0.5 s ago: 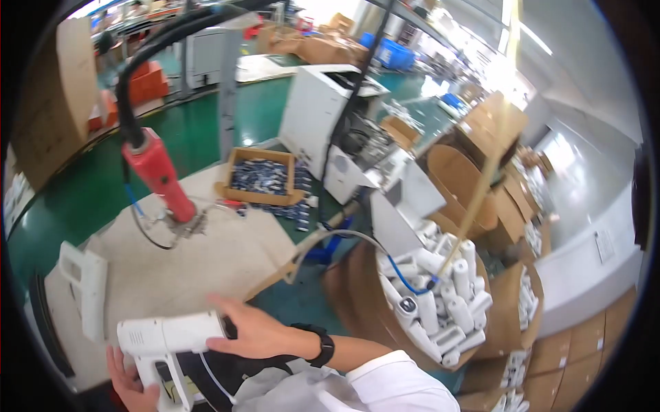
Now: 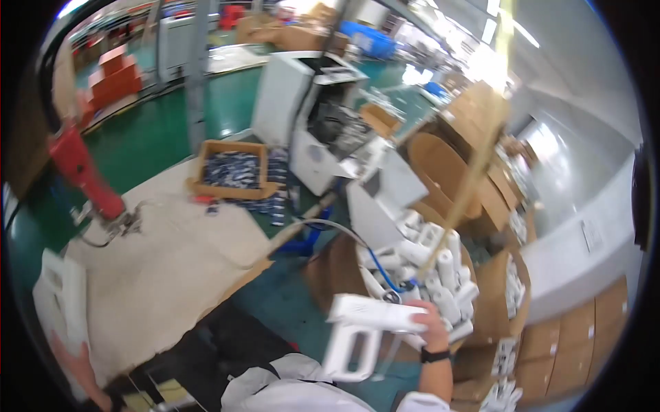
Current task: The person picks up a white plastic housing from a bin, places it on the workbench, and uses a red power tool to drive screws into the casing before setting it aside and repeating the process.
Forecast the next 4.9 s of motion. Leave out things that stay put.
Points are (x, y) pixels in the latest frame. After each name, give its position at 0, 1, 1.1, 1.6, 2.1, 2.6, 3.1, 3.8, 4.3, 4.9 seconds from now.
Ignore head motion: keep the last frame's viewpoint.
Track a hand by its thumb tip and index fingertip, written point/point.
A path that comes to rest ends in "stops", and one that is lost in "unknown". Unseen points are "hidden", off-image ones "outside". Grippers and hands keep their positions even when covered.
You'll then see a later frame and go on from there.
white plastic housing: (102, 287) (140, 290) (138, 290) (135, 292) (138, 290) (141, 291) (151, 283) (150, 270) (155, 271) (156, 270)
red power screwdriver: (86, 175) (192, 146) (195, 144) (178, 167) (204, 155) (200, 149) (150, 152) (171, 151) (171, 126) (125, 167)
right hand: (416, 321)/(409, 307) (111, 181)/(122, 159) (108, 177)/(115, 168) (110, 193)/(114, 196) (104, 195)/(109, 193) (96, 194)/(100, 194) (70, 197)/(76, 197) (75, 206)/(77, 206) (54, 205)/(58, 202) (58, 219)/(62, 217)

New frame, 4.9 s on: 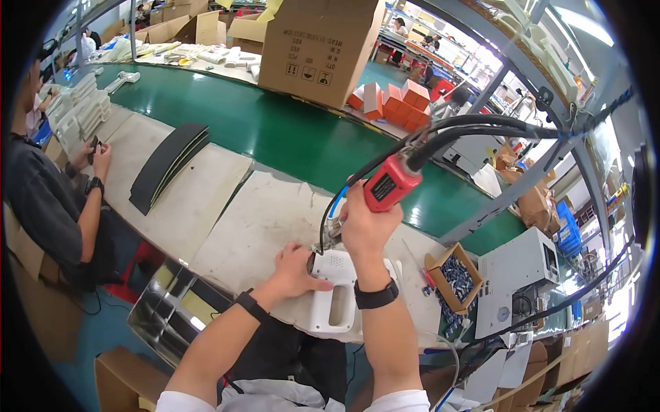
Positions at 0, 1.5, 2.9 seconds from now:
white plastic housing: (342, 274) (343, 278) (341, 239)
red power screwdriver: (386, 187) (401, 225) (450, 253)
left hand: (328, 287)/(318, 252) (330, 292)/(313, 245) (330, 264)/(312, 228)
right hand: (355, 181)/(357, 184) (372, 217)/(372, 217) (400, 244)/(403, 239)

